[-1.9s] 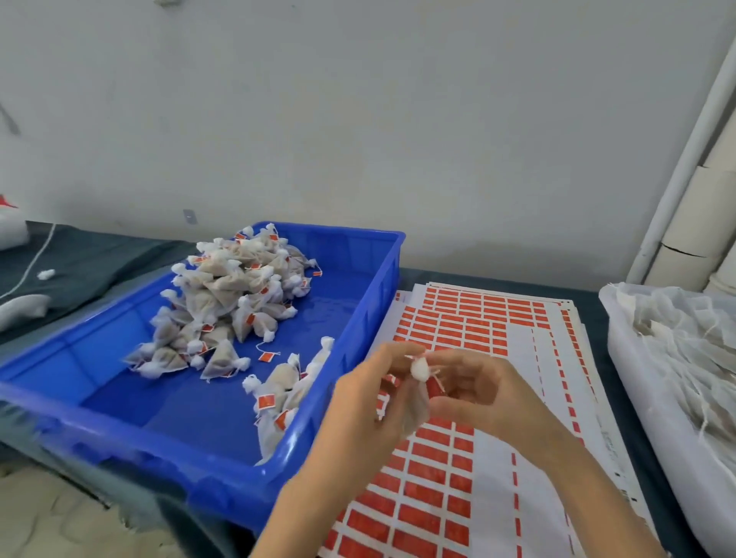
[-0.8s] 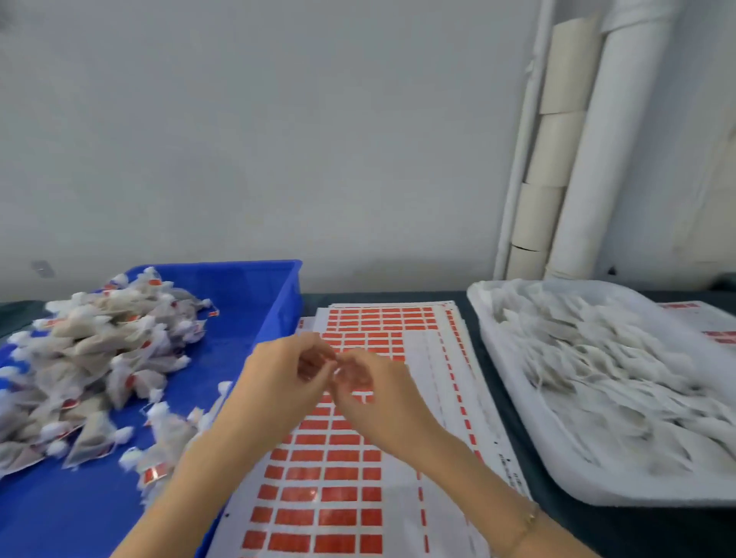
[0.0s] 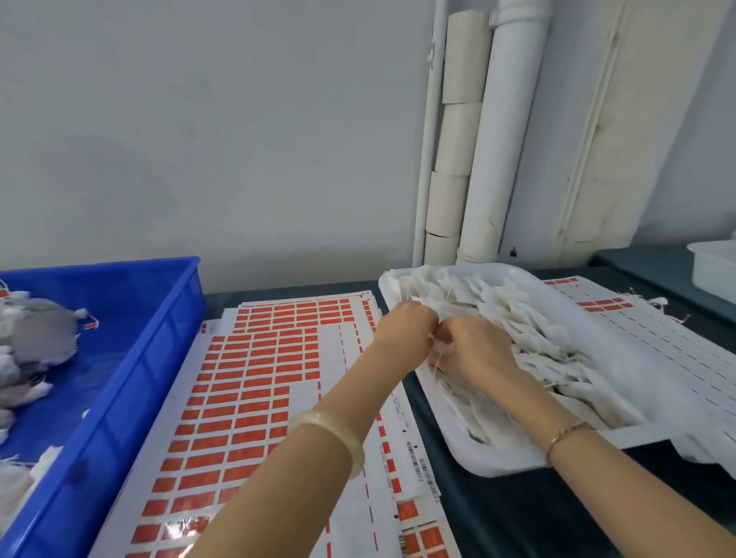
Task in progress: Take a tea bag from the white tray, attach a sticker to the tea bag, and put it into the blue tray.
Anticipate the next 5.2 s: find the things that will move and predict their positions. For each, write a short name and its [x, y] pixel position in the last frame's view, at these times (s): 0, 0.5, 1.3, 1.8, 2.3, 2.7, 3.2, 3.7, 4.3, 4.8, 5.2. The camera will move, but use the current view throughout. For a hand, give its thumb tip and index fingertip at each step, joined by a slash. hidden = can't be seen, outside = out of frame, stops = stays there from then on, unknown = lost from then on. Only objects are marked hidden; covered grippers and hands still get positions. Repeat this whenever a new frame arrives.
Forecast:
white tea bag: [438, 351] [426, 314] [291, 418] [290, 421] [288, 431] [290, 431] [286, 429] [288, 434] [311, 415] [300, 401] [265, 379]
left hand: [425, 330]/[432, 330] [419, 280]/[418, 282] [278, 378]/[290, 379] [284, 385]/[297, 381] [297, 384]/[300, 385] [294, 385]/[299, 385] [283, 385]/[296, 394] [288, 381]/[295, 393] [312, 399]/[323, 416] [286, 388]/[308, 397] [251, 369]/[261, 357]
right hand: [433, 339]/[437, 342] [435, 291]/[431, 285] [298, 388]/[295, 387] [302, 390]/[300, 387] [304, 388]/[305, 368] [303, 393]/[301, 382] [317, 383]/[318, 386] [331, 369]/[328, 372] [364, 348]/[356, 341] [363, 356]/[354, 350] [328, 381]/[329, 384]

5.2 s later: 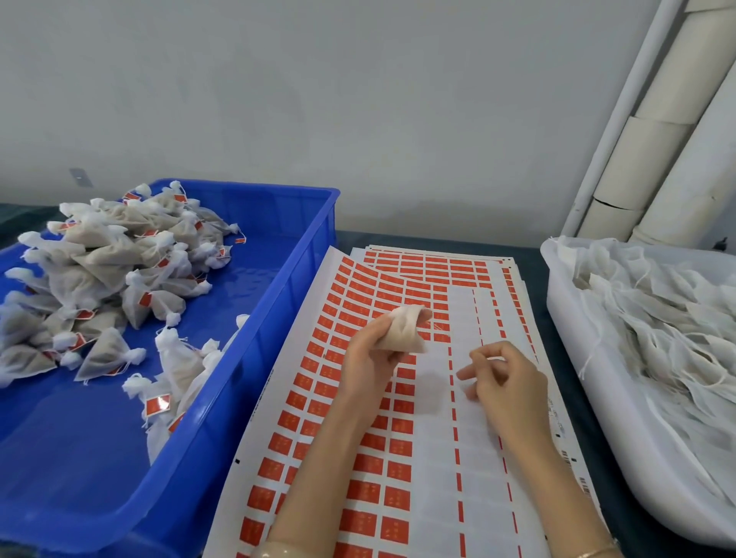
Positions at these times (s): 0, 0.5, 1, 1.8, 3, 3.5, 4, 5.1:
white tea bag: [404, 330] [411, 325] [425, 344] [432, 358] [427, 364] [427, 364] [432, 365] [430, 382]
left hand: [395, 316]/[405, 305] [413, 340]/[415, 317] [424, 349]/[430, 335] [427, 338]/[453, 347] [421, 333]/[430, 358] [422, 336]/[441, 359] [432, 341]/[447, 358] [435, 350]/[444, 359]
right hand: [470, 350]/[473, 354] [432, 369]/[432, 363] [426, 375]/[418, 360] [436, 352]/[441, 345] [445, 354]/[449, 345] [445, 359]/[446, 353] [441, 365]/[442, 353] [422, 373]/[436, 351]

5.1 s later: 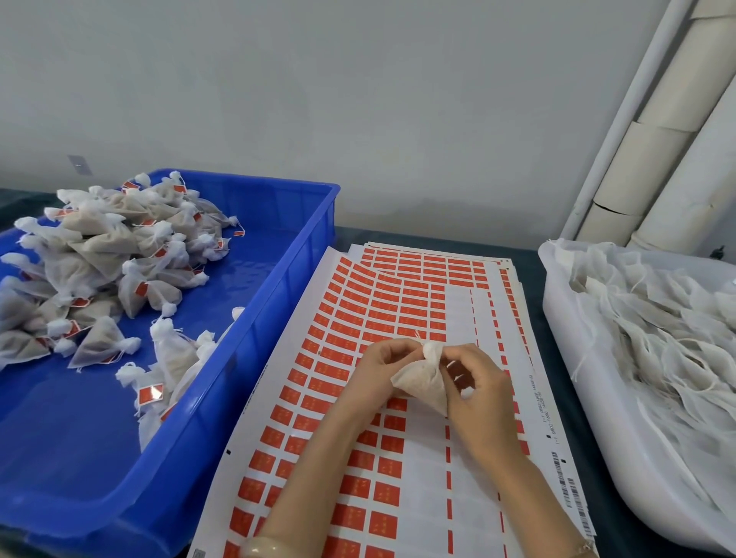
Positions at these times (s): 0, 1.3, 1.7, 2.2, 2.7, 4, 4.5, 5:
white tea bag: [423, 380] [417, 388] [418, 386] [405, 375] [400, 385] hidden hidden hidden
left hand: [430, 348]/[438, 357] [431, 359]/[440, 363] [443, 355]/[448, 366] [420, 334]/[426, 345] [414, 337]/[422, 351] [444, 341]/[439, 327] [446, 336]/[438, 324] [440, 333]/[437, 324]
right hand: [416, 371]/[430, 349] [453, 352]/[464, 370] [470, 347]/[483, 363] [465, 335]/[490, 325] [462, 333]/[486, 326] [467, 343]/[474, 340] stops

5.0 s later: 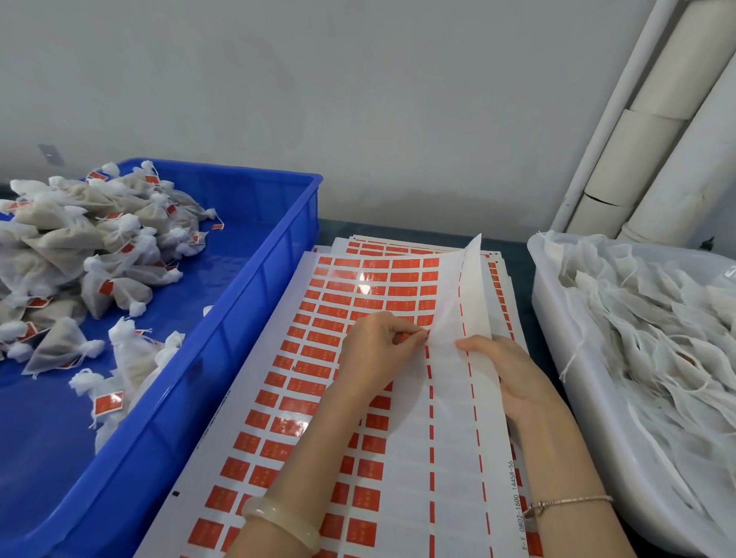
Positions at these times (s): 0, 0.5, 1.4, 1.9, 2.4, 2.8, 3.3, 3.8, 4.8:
small red sticker: [421, 334] [421, 334] [421, 334] [420, 336] [418, 331] [396, 323] [421, 337] [446, 339] [443, 330]
left hand: [424, 331]/[422, 321] [432, 338]/[431, 327] [427, 339]/[425, 322] [422, 338]/[425, 325] [421, 330]/[420, 319] [394, 307]/[389, 302] [416, 322]/[417, 318] [397, 305]/[405, 292] [442, 350]/[444, 345]
right hand: [453, 339]/[460, 334] [453, 341]/[457, 333] [441, 345]/[451, 327] [444, 344]/[452, 330] [446, 343]/[453, 332] [445, 339]/[467, 325] [441, 315]/[457, 291] [449, 321]/[447, 310] [453, 315]/[458, 312]

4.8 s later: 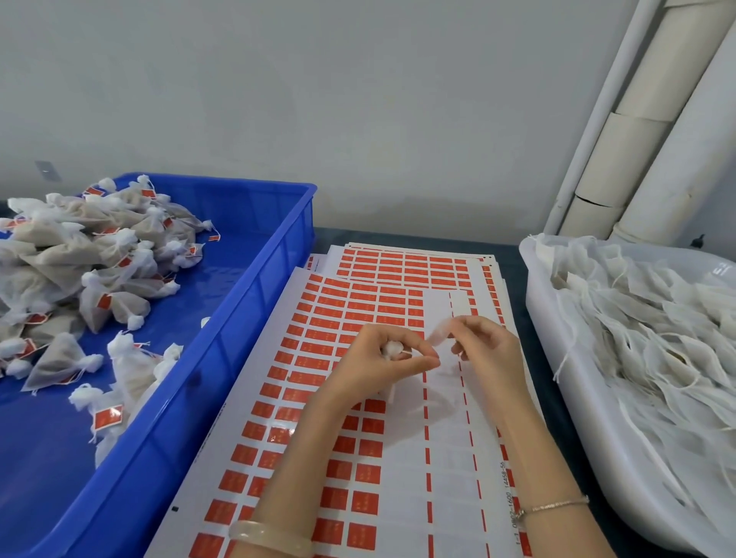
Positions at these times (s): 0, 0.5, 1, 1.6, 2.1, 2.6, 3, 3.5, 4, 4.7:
white tea bag: [392, 362] [386, 354] [384, 355] [382, 357] [375, 373] [375, 373] [379, 373] [385, 369] [387, 365] [306, 348]
small red sticker: [438, 335] [426, 342] [428, 340] [424, 340] [412, 337] [410, 332] [418, 340] [419, 343] [429, 344] [325, 383]
left hand: [437, 355]/[439, 350] [426, 334]/[425, 333] [420, 332]/[422, 330] [418, 334]/[421, 334] [405, 323]/[406, 331] [402, 318]/[402, 332] [413, 325]/[416, 331] [424, 339]/[422, 339] [407, 339]/[412, 323] [312, 322]/[304, 282]
right hand: [448, 320]/[452, 316] [432, 326]/[438, 320] [438, 323]/[444, 319] [432, 325]/[436, 319] [418, 333]/[423, 323] [413, 338]/[414, 324] [422, 326]/[425, 314] [422, 334]/[425, 331] [430, 336]/[430, 334] [305, 329]/[304, 298]

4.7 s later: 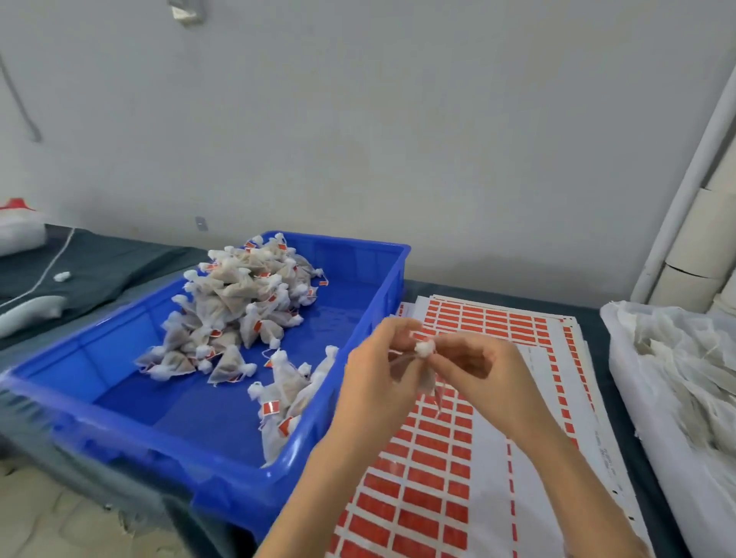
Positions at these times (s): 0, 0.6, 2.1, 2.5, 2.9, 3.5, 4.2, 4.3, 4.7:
white tea bag: [422, 372] [287, 379] [308, 375] stops
white tea bag: hidden hidden outside [617, 396] [493, 419] [470, 411] [467, 422] stops
small red sticker: [438, 397] [315, 383] hidden hidden hidden hidden hidden hidden hidden
left hand: [429, 353]/[426, 325] [278, 362]/[280, 351] [716, 457]/[725, 453] [633, 360]/[626, 367] [516, 410]/[508, 395] [480, 388]/[469, 379] [479, 388]/[482, 393] [479, 386]/[484, 394] [478, 386]/[488, 400]
right hand: [426, 356]/[423, 335] [272, 354]/[280, 349] outside [665, 369]/[650, 364] [505, 388]/[496, 381] [495, 392]/[495, 384] [492, 398]/[493, 390] [497, 396]/[499, 388] [508, 390]/[509, 388]

